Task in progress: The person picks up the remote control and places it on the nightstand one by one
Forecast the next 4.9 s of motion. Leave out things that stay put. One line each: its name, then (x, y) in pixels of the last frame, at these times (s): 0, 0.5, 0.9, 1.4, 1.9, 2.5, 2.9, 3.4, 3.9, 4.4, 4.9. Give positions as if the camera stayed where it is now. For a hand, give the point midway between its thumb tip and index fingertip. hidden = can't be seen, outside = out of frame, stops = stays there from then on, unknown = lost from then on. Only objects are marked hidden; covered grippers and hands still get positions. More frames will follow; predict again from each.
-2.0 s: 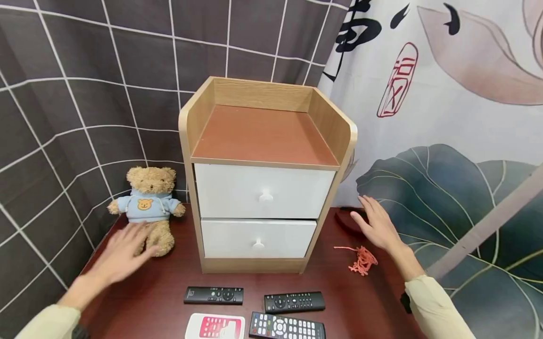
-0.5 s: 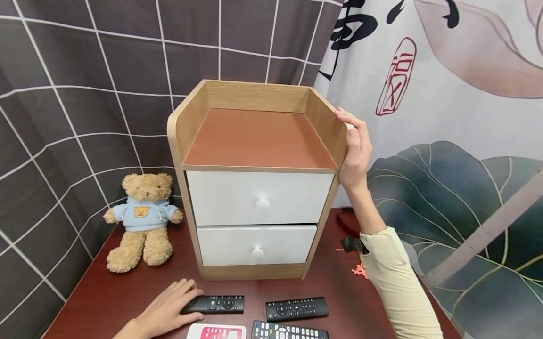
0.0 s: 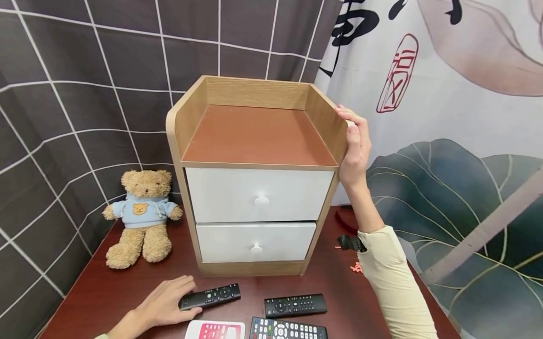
slim black remote with green button: (210, 297) (214, 302) (226, 249) (227, 122) (223, 120) (214, 133) stops
white and red remote: (216, 331) (216, 331) (216, 331) (216, 331) (216, 331) (216, 331) (216, 331) (214, 335) (218, 326) (228, 303) (237, 236)
left hand: (201, 306) (201, 313) (210, 264) (219, 137) (226, 137) (256, 177) (241, 285) outside (222, 332) (231, 305) (243, 236)

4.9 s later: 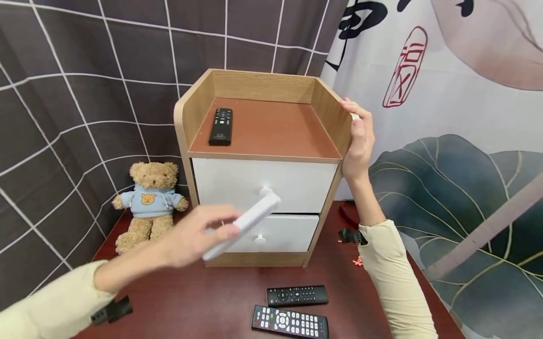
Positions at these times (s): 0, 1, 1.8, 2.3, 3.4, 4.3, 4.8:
white and red remote: (243, 226) hidden (254, 129) stops
slim black remote with small buttons: (297, 296) (297, 296) (297, 296) (297, 296) (299, 298) (295, 295) (295, 282)
left hand: (248, 226) (266, 128) (330, 160) (291, 266) (288, 301) (284, 300) (279, 296)

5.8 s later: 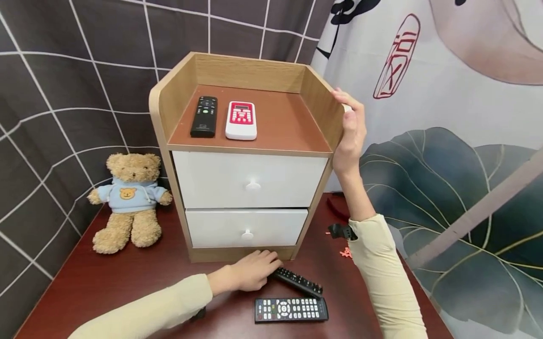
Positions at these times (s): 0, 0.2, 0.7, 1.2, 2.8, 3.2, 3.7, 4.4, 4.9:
slim black remote with small buttons: (296, 281) (292, 267) (297, 267) (296, 280) hidden (273, 105) (285, 126) stops
wide black remote with white buttons: (291, 310) (291, 310) (291, 310) (291, 310) (291, 310) (291, 310) (291, 310) (291, 310) (296, 322)
left hand: (278, 272) (277, 276) (288, 277) (286, 288) unknown

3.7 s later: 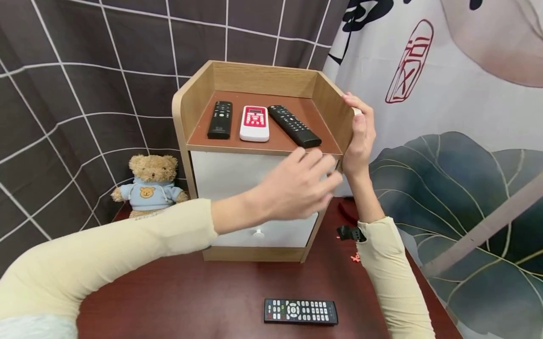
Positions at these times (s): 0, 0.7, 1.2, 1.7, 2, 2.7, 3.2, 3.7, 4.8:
wide black remote with white buttons: (300, 312) (300, 312) (302, 312) (302, 314) (303, 315) (308, 284) (303, 215) (303, 114) (306, 125)
left hand: (335, 184) (298, 304) (292, 318) (287, 319) (288, 324) (289, 306) (278, 242) (304, 117) (318, 117)

